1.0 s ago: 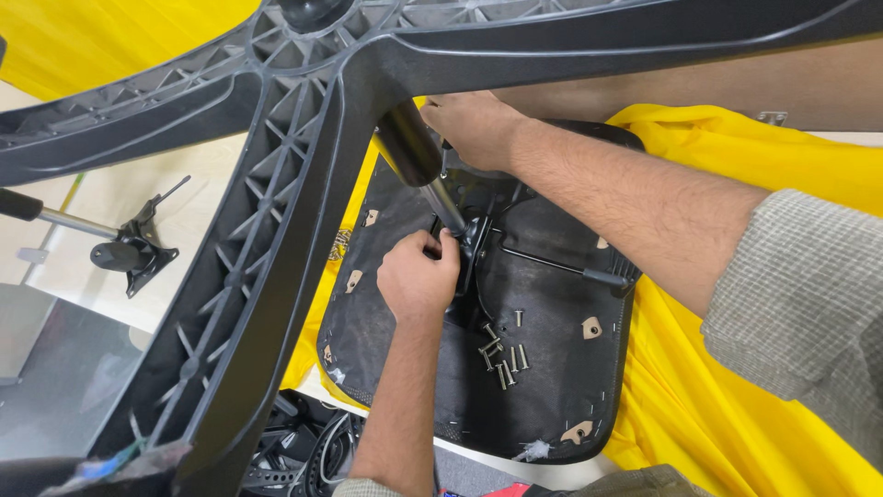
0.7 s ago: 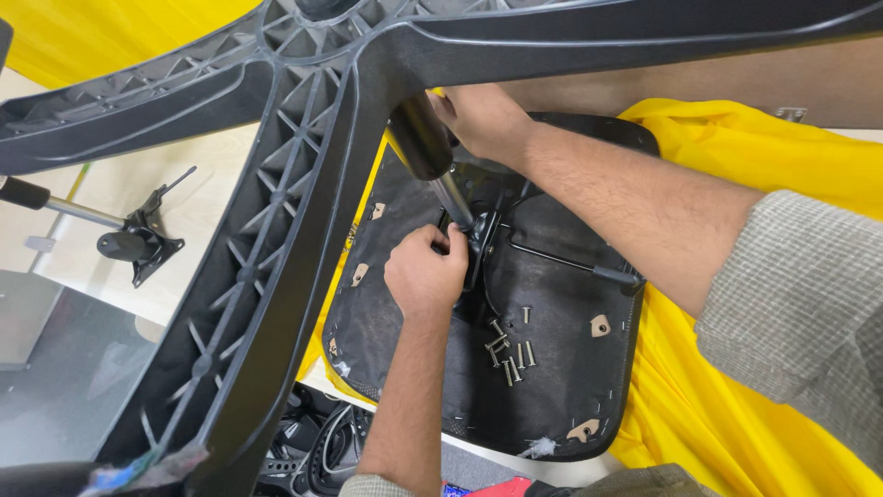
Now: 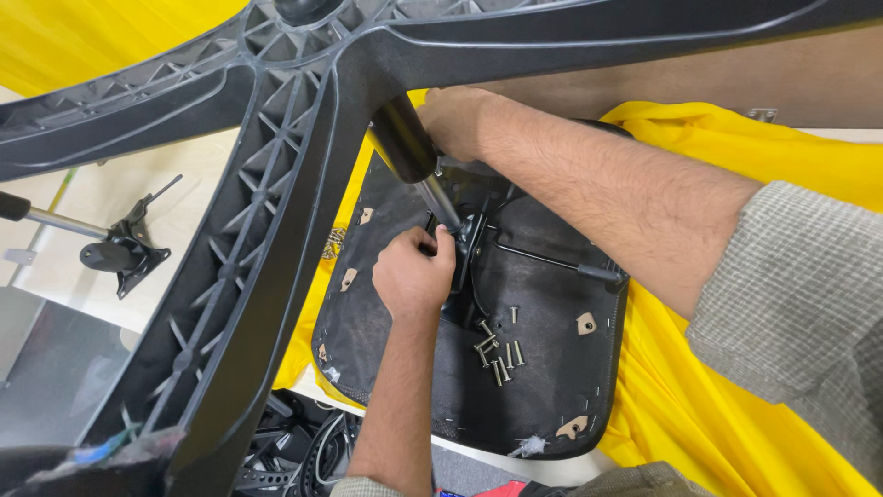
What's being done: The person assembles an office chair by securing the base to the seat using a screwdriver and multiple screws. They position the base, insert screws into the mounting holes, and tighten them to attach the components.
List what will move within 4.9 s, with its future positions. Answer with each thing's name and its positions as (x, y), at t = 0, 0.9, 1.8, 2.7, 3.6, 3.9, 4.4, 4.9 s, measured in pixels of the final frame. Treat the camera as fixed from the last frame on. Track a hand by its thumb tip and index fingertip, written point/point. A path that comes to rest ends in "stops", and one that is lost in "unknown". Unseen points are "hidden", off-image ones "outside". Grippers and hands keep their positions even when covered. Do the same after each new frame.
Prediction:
black T-handle screwdriver: hidden (448, 145) (445, 149) (438, 136) (463, 163) (472, 172) (561, 180) (549, 193)
left hand: (443, 229)/(435, 252) (443, 227)/(436, 252) (445, 227)/(436, 251) (443, 226)/(436, 250) (438, 227)/(431, 251) (434, 222)/(427, 247) (429, 227)/(420, 244) (425, 227)/(418, 240)
right hand: (459, 140)/(438, 141) (467, 121)/(459, 96) (452, 118)/(448, 101) (451, 138)/(411, 121) (445, 161)/(435, 156) (491, 164)/(489, 145) (611, 157)/(591, 168) (584, 181)/(579, 181)

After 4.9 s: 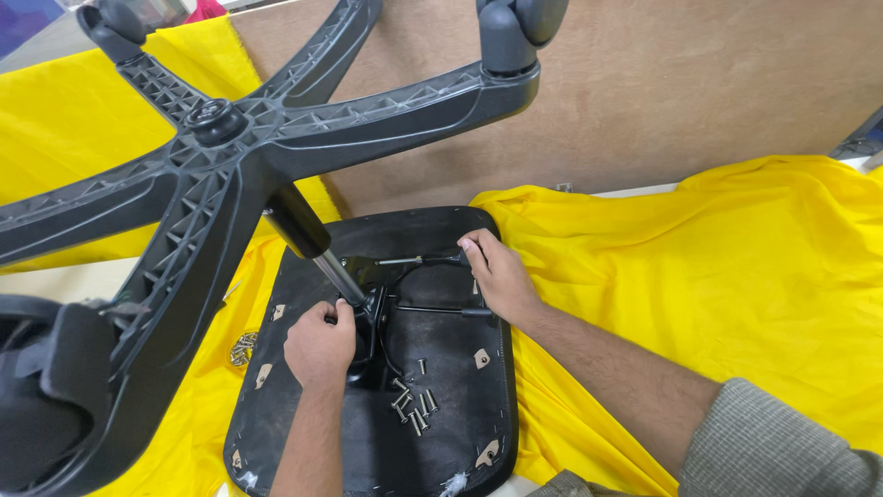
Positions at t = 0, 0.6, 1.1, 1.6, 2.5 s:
black T-handle screwdriver: (441, 258) (439, 276) (468, 269) (505, 299) (502, 345)
left hand: (342, 303)/(339, 316) (344, 306)/(340, 320) (330, 307)/(324, 318) (344, 322)/(313, 320) (434, 422)/(386, 393)
right hand: (465, 245)/(464, 246) (454, 257)/(461, 248) (487, 229)/(480, 259) (556, 268)/(526, 281) (535, 304)/(518, 308)

